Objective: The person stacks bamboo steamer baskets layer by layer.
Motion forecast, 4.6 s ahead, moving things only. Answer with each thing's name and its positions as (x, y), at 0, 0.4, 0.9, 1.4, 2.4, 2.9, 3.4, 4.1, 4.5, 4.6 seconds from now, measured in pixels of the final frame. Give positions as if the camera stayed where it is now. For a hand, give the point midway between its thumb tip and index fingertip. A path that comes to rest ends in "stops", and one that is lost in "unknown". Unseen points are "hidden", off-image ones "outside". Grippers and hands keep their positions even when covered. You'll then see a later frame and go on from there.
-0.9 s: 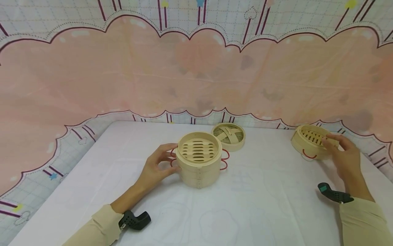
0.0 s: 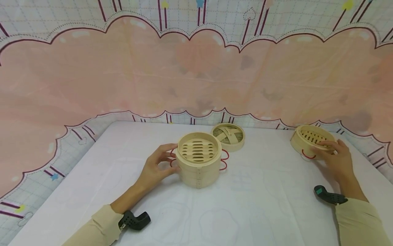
bamboo steamer basket with red handles: (313, 142) (311, 142) (309, 140) (308, 139) (304, 132) (301, 127) (296, 121) (284, 118) (279, 117) (277, 116)
right hand: (311, 145) (310, 146) (311, 144) (307, 143) (308, 136) (304, 132) (301, 125) (291, 122) (288, 122) (286, 122)

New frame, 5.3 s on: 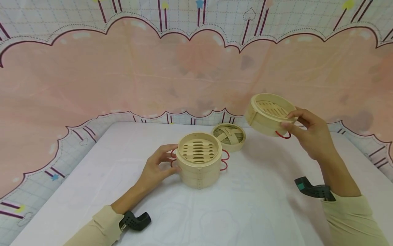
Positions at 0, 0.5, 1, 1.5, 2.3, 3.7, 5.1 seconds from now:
bamboo steamer basket with red handles: (271, 115) (263, 114) (253, 113) (243, 114) (230, 124) (216, 132) (204, 136)
right hand: (279, 121) (272, 121) (264, 117) (253, 121) (240, 129) (228, 137) (218, 140)

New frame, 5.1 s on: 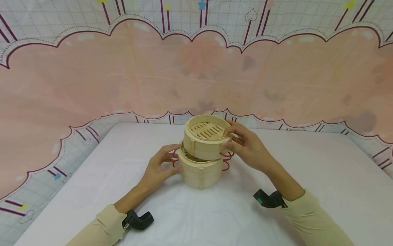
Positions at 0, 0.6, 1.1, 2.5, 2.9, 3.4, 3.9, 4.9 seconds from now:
bamboo steamer basket with red handles: (207, 137) (204, 138) (203, 137) (202, 140) (200, 141) stops
right hand: (221, 140) (219, 142) (218, 141) (215, 144) (213, 144) (211, 147) (213, 147) (213, 143)

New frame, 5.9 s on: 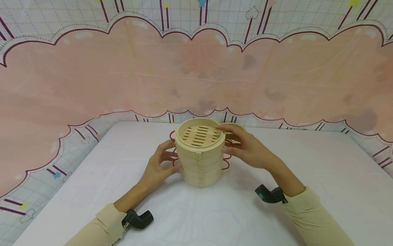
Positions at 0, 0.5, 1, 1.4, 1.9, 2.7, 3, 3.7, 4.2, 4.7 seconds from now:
left hand: (175, 155) (171, 153) (172, 153) (173, 153) (172, 155) (173, 154) (173, 155) (173, 155) (173, 154) (167, 146)

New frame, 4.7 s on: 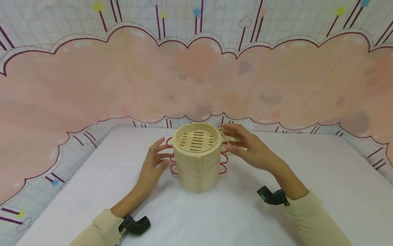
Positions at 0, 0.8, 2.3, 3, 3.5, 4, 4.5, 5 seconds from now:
left hand: (164, 150) (147, 161) (150, 160) (153, 161) (162, 163) (168, 162) stops
right hand: (220, 137) (263, 144) unknown

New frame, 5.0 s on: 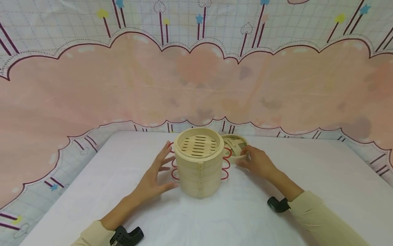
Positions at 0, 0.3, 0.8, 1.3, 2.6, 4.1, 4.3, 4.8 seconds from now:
woven bamboo steamer lid: (234, 148) (234, 150) (234, 143) (236, 134) (230, 121) (209, 131) (206, 133) (200, 136)
right hand: (235, 159) (236, 159) (239, 151) (241, 144) (240, 132) (223, 138) (220, 140) (216, 142)

